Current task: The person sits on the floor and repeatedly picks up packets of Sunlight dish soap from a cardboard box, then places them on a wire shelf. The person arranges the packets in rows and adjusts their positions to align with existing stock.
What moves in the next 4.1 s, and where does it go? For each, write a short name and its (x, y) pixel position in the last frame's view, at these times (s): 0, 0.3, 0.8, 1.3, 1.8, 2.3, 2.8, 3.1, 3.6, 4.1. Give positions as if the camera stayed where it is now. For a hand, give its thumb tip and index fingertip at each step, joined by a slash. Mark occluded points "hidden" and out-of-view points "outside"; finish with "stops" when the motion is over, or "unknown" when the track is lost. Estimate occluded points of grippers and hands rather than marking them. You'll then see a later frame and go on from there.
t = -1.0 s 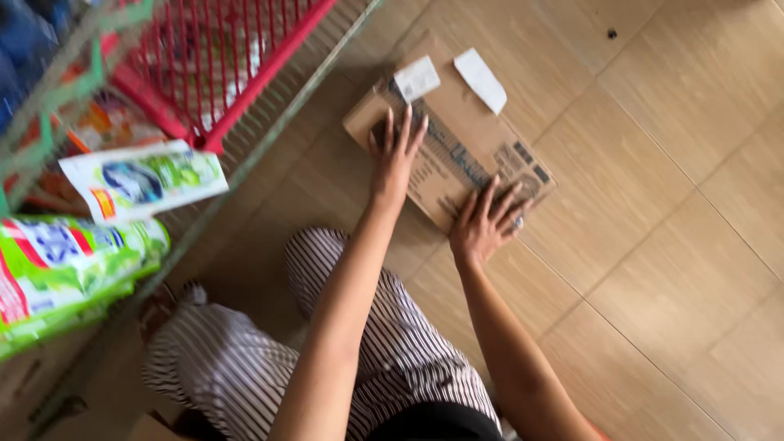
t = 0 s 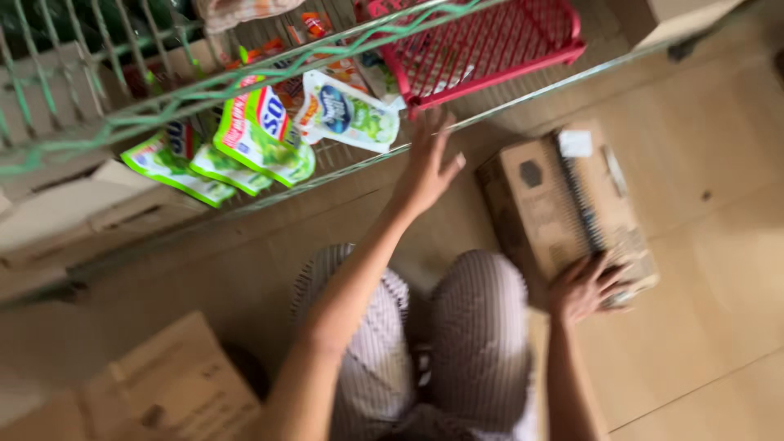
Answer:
brown Sunlight cardboard box: (566, 214) (528, 204) (507, 175) stops
red plastic basket: (478, 43) (478, 43) (478, 43) (480, 27) (540, 29) (514, 6) stops
white and green Super Pell pouch: (349, 114) (349, 114) (349, 114) (349, 114) (349, 114) (349, 114) (328, 104) (330, 100) (335, 91) (347, 84)
bunch of white and green pouches: hidden hidden hidden (395, 74) (395, 74) (395, 74) (380, 57) (383, 46) (423, 42) (411, 59)
left hand: (465, 159)/(450, 113) (403, 117)/(380, 79) (384, 98)/(362, 67) (435, 83)/(424, 39) (442, 160)/(434, 129) (392, 156)/(381, 120) (382, 130)/(377, 92) (353, 151)/(347, 122) (337, 132)/(317, 122) (335, 93)/(333, 86)
right hand: (587, 257)/(609, 250) (512, 178)/(526, 155) (380, 62)/(395, 42) (529, 61)/(517, 39) (598, 70)/(593, 57) (550, 72)/(554, 8) (394, 87)/(382, 37) (411, 70)/(378, 55) (468, 41)/(450, 26) (351, 104)/(351, 52)

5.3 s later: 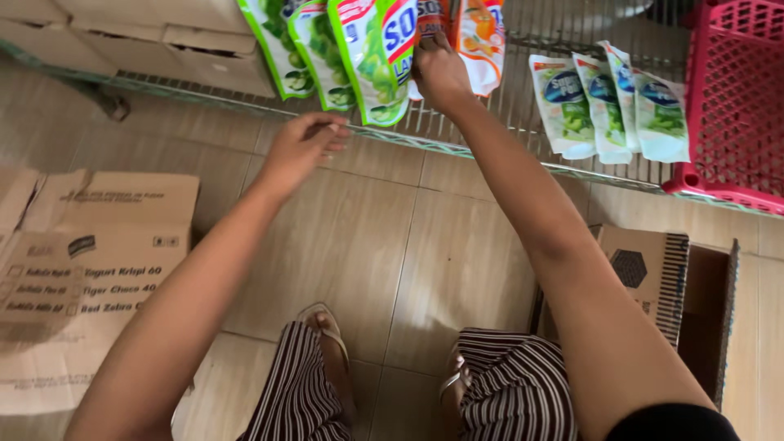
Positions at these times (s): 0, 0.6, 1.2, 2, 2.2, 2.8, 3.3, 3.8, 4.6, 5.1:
orange SOS pouch: (430, 31) (449, 108) (448, 163) (431, 80) (433, 78) (437, 79) (440, 72) (449, 87) (408, 87) (408, 87)
orange SOS pouch: (481, 43) (481, 43) (481, 43) (481, 43) (481, 43) (481, 54) (491, 83) (488, 119) (471, 207) (517, 90)
left hand: (334, 129)/(343, 124) (414, 113)/(418, 122) (435, 104)/(431, 117) (408, 52)/(414, 51) (411, 51)/(413, 58) (426, 47)/(430, 30) (415, 30)/(414, 19) (450, 49)/outside (488, 125)/(461, 147) (518, 48)/(512, 50)
right hand: (417, 73)/(416, 63) (491, 100)/(491, 94) (467, 215)/(471, 202) (432, 121)/(468, 50) (425, 128)/(464, 60) (480, 84)/(495, 48) (516, 101)/(517, 96) (494, 147)/(485, 111) (476, 230)/(485, 224) (486, 122)/(492, 120)

